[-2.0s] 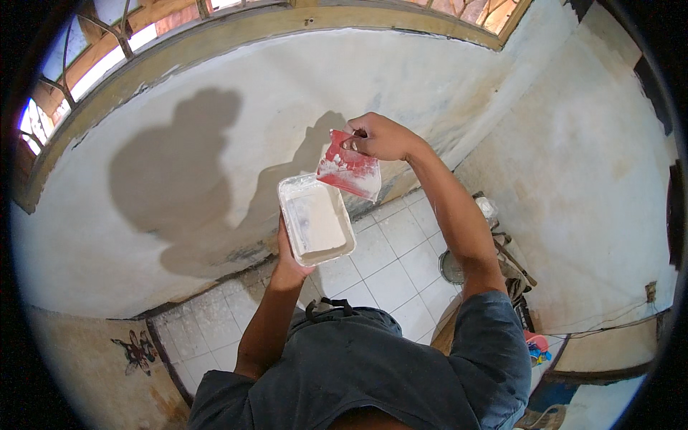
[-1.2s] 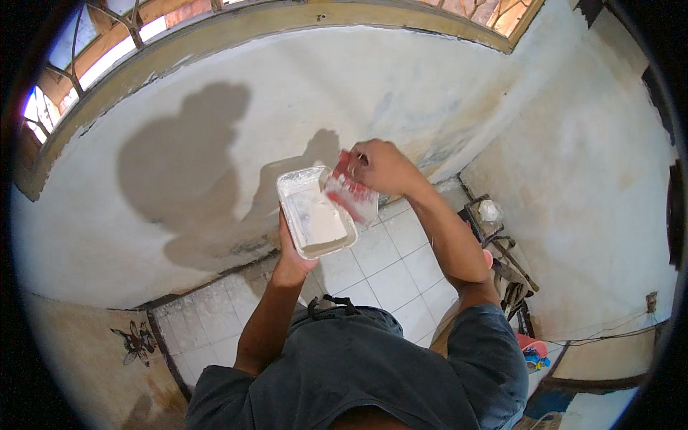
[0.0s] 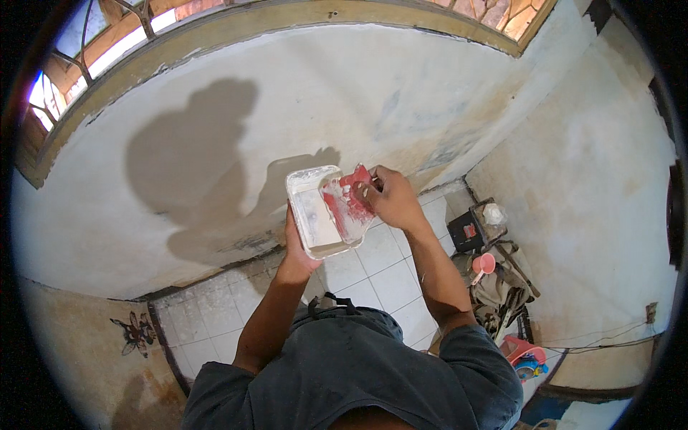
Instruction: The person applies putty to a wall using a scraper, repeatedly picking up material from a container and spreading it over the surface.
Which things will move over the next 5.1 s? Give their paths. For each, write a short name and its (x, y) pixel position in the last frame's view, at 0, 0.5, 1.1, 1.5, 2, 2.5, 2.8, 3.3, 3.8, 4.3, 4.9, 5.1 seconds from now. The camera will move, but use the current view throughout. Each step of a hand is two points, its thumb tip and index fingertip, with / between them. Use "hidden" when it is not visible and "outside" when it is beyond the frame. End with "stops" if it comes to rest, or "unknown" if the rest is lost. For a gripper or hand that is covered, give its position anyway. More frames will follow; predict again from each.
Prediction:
white rectangular putty tray: (324, 213) (338, 216) (337, 213) (340, 214) (338, 209) (338, 210) stops
red plastic putty scraper: (349, 201) (336, 207) (352, 202) (358, 199) (364, 193) (358, 195) (355, 195) (355, 193) (361, 196) (346, 199) stops
left hand: (295, 200)/(318, 191) (307, 198)/(338, 189) (313, 196)/(338, 187) (310, 197)/(341, 187) stops
right hand: (363, 186)/(369, 185) (350, 199)/(354, 200) (367, 195)/(367, 194) (374, 192)/(378, 188) (372, 191)/(376, 183) (365, 193)/(371, 186) (365, 195)/(367, 185) (359, 194)/(365, 189) (364, 194)/(367, 187) (352, 196)/(356, 184) stops

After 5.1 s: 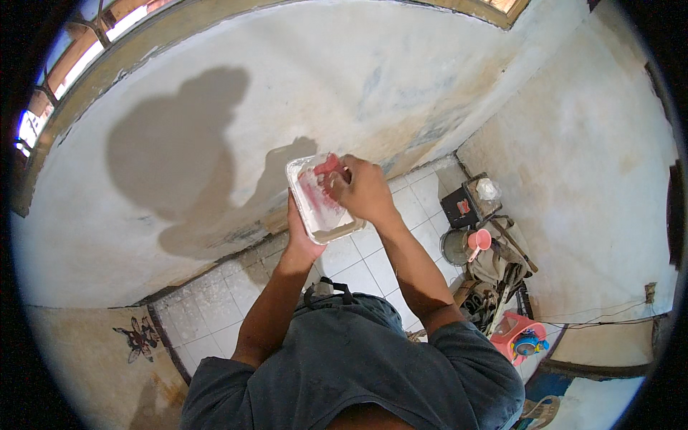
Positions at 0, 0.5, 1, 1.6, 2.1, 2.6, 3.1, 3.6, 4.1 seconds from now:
white rectangular putty tray: (325, 199) (320, 199) (317, 199) (314, 197) (310, 195) (312, 197) stops
left hand: (299, 182)/(324, 168) (294, 184)/(319, 170) (289, 188)/(313, 174) (287, 185)/(311, 171) (283, 184)/(308, 167) (285, 186)/(308, 170) (291, 187)/(315, 171) (285, 191)/(307, 176) (285, 193)/(305, 178)

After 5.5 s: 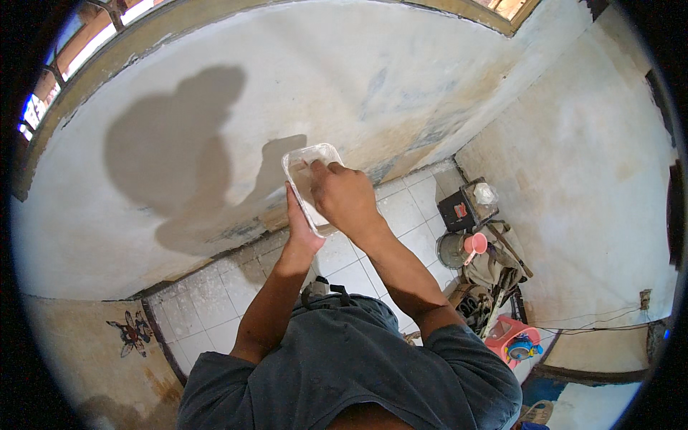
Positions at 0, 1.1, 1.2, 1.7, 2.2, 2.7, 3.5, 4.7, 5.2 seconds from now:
red plastic putty scraper: (311, 178) (319, 180) (332, 175) (334, 175) (337, 176) (341, 171) (333, 176) (352, 183) (337, 185)
right hand: (318, 185)/(315, 166) (324, 184)/(325, 171) (338, 173)/(339, 164) (342, 170)/(342, 164) (341, 171)/(346, 169) (344, 168)/(348, 165) (335, 167)/(335, 161) (362, 175)/(359, 173) (349, 174)/(349, 170)

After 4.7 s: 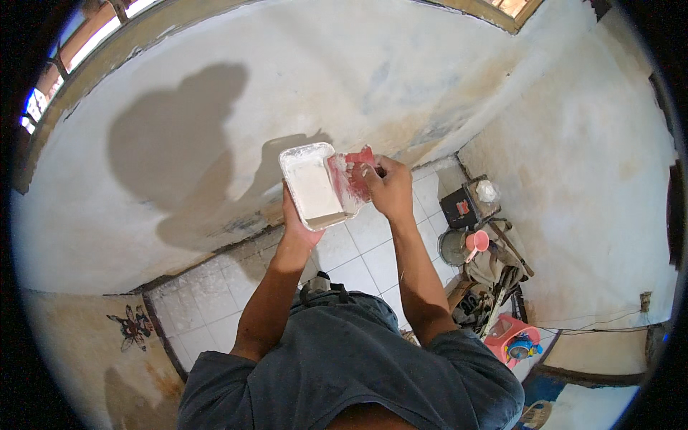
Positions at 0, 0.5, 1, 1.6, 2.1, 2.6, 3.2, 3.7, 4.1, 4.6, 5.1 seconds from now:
white rectangular putty tray: (317, 187) (326, 192) (327, 194) (329, 194) (335, 193) (345, 184) (324, 210) (304, 244) (306, 242) (307, 246) (316, 245)
red plastic putty scraper: (353, 175) (337, 178) (325, 184) (329, 184) (354, 181) (373, 184) (375, 171) (375, 157) (364, 164) (378, 168) (402, 127)
left hand: (286, 178)/(311, 166) (296, 178)/(323, 166) (303, 178)/(325, 165) (313, 180)/(332, 172) (313, 174)/(338, 168) (322, 167)/(349, 162) (299, 205)/(314, 199) (283, 239)/(295, 234) (284, 236)/(296, 232) (286, 241)/(300, 235) (297, 239)/(310, 234)
right hand: (362, 167)/(360, 165) (349, 166)/(349, 163) (336, 178)/(330, 169) (335, 185)/(337, 172) (370, 184)/(372, 183) (389, 184)/(387, 184) (381, 178)/(379, 176) (381, 161)/(382, 156) (364, 160)/(364, 158) (382, 170)/(382, 165) (414, 133)/(411, 127)

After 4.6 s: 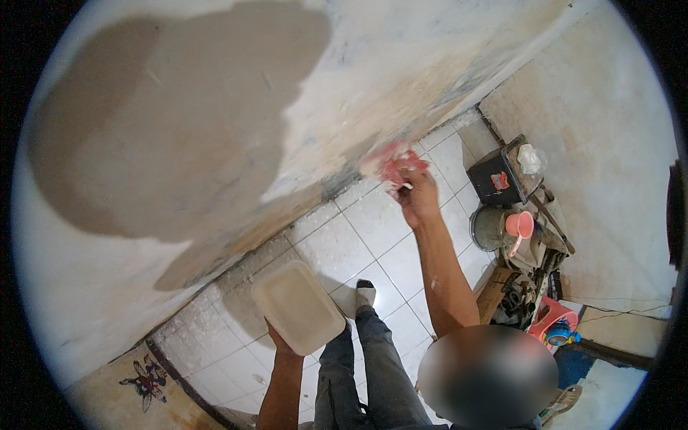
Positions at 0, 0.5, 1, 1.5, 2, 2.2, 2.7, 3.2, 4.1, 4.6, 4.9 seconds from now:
white rectangular putty tray: (298, 307) (311, 302) (328, 267) (323, 295) (335, 270) (341, 268) (348, 251) (368, 244) (341, 247) (291, 283) (276, 302)
red plastic putty scraper: (394, 164) (444, 87) (374, 123) (446, 98) (441, 126) (417, 91) (395, 216) (374, 239) (377, 214) (334, 195) (320, 183)
left hand: (263, 310)/(284, 290) (279, 301)/(299, 284) (296, 272)/(315, 252) (294, 301)/(310, 283) (303, 274)/(321, 252) (309, 274)/(327, 251) (313, 252)/(334, 229) (333, 236)/(363, 218) (308, 248)/(330, 229) (264, 286)/(279, 269) (249, 305)/(263, 288)
right hand: (404, 169)/(401, 157) (472, 100)/(461, 86) (378, 107)/(372, 103) (435, 102)/(445, 100) (437, 135)/(445, 136) (399, 101)/(413, 95) (415, 219)/(415, 208) (390, 234)/(387, 225) (397, 220)/(393, 208) (345, 205)/(347, 197) (324, 185)/(335, 169)

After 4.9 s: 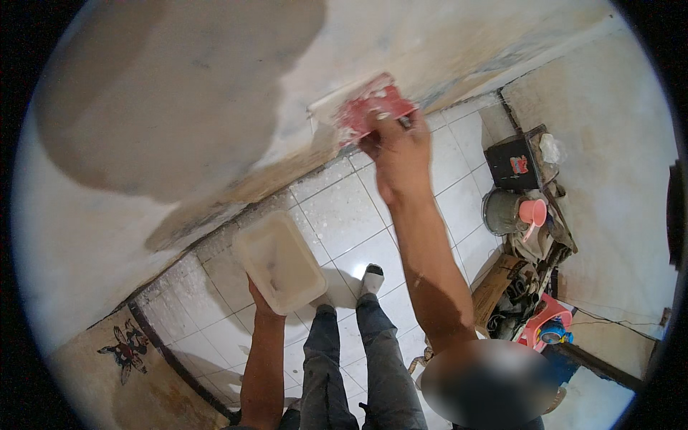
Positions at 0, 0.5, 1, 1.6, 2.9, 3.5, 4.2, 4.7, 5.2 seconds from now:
white rectangular putty tray: (279, 262) (277, 276) (273, 280) (269, 297) (275, 298) (273, 293) (287, 301) (289, 305) (287, 309)
red plastic putty scraper: (368, 109) (347, 144) (383, 119) (299, 154) (288, 141) (332, 94) (306, 135) (319, 13) (246, 94)
left hand: (247, 264)/(265, 245) (244, 279)/(261, 260) (240, 285)/(257, 266) (238, 300)/(254, 280) (242, 298)/(259, 279) (238, 295)/(256, 277) (250, 307)/(270, 284) (256, 311)/(275, 290) (252, 318)/(271, 293)
right hand: (375, 109)/(385, 98) (357, 152)/(365, 144) (402, 137)/(408, 121) (289, 175)/(303, 164) (303, 169)/(316, 152) (344, 102)/(351, 89) (310, 169)/(320, 150) (299, 43)/(324, 51) (233, 144)/(227, 135)

